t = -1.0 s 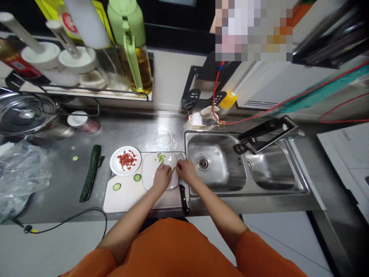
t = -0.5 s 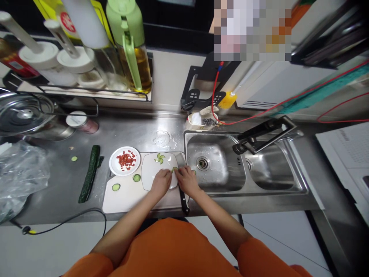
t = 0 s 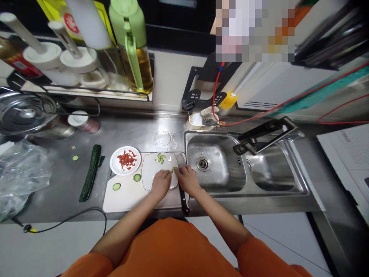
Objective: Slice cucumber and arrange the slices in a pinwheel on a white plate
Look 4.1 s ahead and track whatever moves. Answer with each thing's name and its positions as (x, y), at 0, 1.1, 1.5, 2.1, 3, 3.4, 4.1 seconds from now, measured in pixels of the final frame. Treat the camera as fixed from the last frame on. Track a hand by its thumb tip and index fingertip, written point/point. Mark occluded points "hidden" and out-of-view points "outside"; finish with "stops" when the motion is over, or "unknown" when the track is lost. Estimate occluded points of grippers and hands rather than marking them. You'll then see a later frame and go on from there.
thin cucumber slice: hidden hidden (136, 177) (137, 178) (169, 182) (172, 171) (173, 170)
left hand: (171, 176)/(172, 174) (136, 178)/(136, 177) (134, 178)/(134, 177) (136, 178)/(135, 179) (170, 180)/(169, 177) (169, 168)/(170, 166) (170, 166)/(172, 165)
right hand: (179, 176)/(174, 169) (170, 185)/(167, 180) (169, 185)/(165, 181) (166, 184)/(162, 181) (172, 183)/(170, 183) (177, 172)/(175, 172) (177, 171)/(176, 172)

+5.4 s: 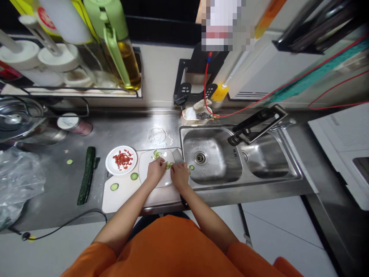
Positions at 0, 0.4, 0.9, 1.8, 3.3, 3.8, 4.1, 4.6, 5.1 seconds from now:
thin cucumber slice: hidden hidden hidden hidden (134, 176) (132, 176) (146, 180) (158, 178) (158, 181)
left hand: (165, 163)/(164, 163) (166, 165)/(165, 163) (166, 164)/(166, 164) (166, 164)/(167, 163) (134, 177)/(132, 176) (130, 176)/(129, 178) (144, 177)/(144, 176) (154, 176)/(156, 176) (155, 181)/(159, 181)
right hand: (172, 167)/(172, 168) (172, 167)/(172, 168) (172, 167)/(172, 169) (172, 167)/(172, 169) (166, 183)/(165, 184) (163, 180)/(162, 181) (153, 177)/(151, 175) (162, 176)/(161, 175) (161, 179)/(161, 181)

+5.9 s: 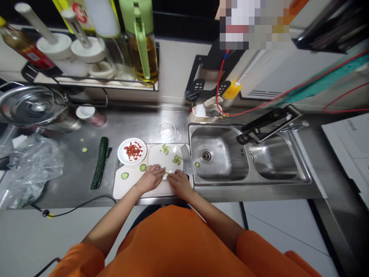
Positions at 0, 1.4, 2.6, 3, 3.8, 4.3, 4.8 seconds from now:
thin cucumber slice: hidden (143, 167) (164, 168) (165, 171) stops
left hand: (162, 177)/(168, 172) (142, 168)/(141, 168) (163, 167)/(162, 165) (163, 174)/(163, 173) (163, 174)/(164, 174) stops
right hand: (170, 182)/(166, 178) (182, 171)/(177, 170) (170, 167)/(167, 167) (169, 168)/(167, 170) (168, 168)/(168, 170) (167, 169)/(168, 170) (173, 172)/(171, 173)

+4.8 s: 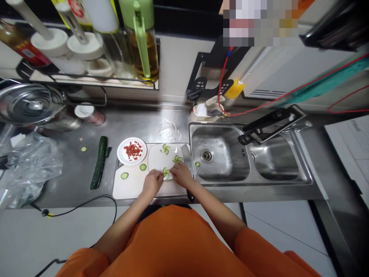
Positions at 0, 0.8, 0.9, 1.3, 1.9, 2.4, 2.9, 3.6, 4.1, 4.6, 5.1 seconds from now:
thin cucumber slice: hidden (143, 166) (143, 166) (143, 167) (147, 166) (155, 166) (156, 165) (154, 162) stops
left hand: (162, 175)/(164, 176) (142, 168)/(141, 168) (143, 168)/(141, 169) (141, 167)/(141, 169) (145, 167)/(145, 168) (152, 163)/(152, 166) (153, 167)/(155, 163) (150, 163)/(151, 162) (151, 169)/(152, 164) (154, 172)/(154, 165) (153, 171)/(154, 164)
right hand: (173, 172)/(171, 173) (173, 173)/(173, 175) (173, 174)/(172, 175) (173, 173)/(171, 174) (163, 168)/(160, 167) (158, 165)/(157, 165) (158, 164)/(157, 165) (158, 159)/(158, 161) (161, 163)/(160, 162) (159, 168)/(156, 162) (159, 167)/(156, 162)

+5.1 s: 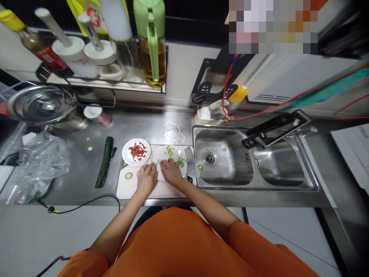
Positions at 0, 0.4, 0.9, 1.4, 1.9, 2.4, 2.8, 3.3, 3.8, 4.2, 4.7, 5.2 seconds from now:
thin cucumber slice: hidden (146, 167) (147, 168) (160, 168) (160, 168) (159, 163) stops
left hand: (157, 172)/(157, 165) (145, 170)/(145, 166) (146, 168)/(145, 169) (161, 169)/(160, 168) (160, 167)/(160, 166) (155, 161)/(155, 158) (155, 160)/(156, 157) (155, 159)/(157, 158) (155, 159)/(157, 157) (155, 159)/(156, 156) (138, 158)/(138, 159) (134, 156)/(133, 158)
right hand: (162, 169)/(160, 164) (167, 169)/(165, 164) (168, 171)/(166, 168) (162, 168)/(161, 167) (163, 169)/(162, 170) (162, 165)/(162, 163) (163, 165)/(163, 162) (163, 165)/(162, 162) (163, 163)/(160, 164) (163, 163)/(160, 164) (167, 168)/(165, 168) (168, 171)/(165, 172)

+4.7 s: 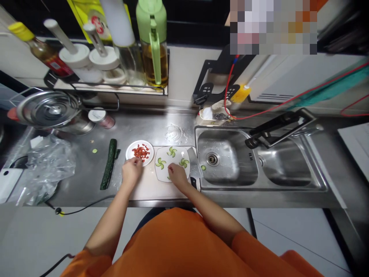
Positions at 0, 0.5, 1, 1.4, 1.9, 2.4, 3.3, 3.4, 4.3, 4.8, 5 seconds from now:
small red chili piece: hidden (139, 159) (160, 165) (162, 164) (161, 164) (161, 164) hidden hidden (160, 163) stops
left hand: (141, 160)/(141, 161) (138, 158)/(137, 160) (160, 164)/(160, 167) (160, 164)/(160, 167) (159, 164)/(159, 166) (156, 164)/(156, 164) (155, 164)/(156, 162) (155, 164)/(156, 162) (137, 163)/(137, 162) (140, 158)/(140, 160) (139, 158)/(138, 160)
right hand: (170, 169)/(168, 170) (171, 173)/(168, 173) (171, 170)/(169, 170) (168, 168)/(163, 164) (166, 168)/(161, 164) (166, 167)/(161, 164) (162, 163)/(162, 166) (162, 164)/(162, 166) (169, 168)/(168, 169) stops

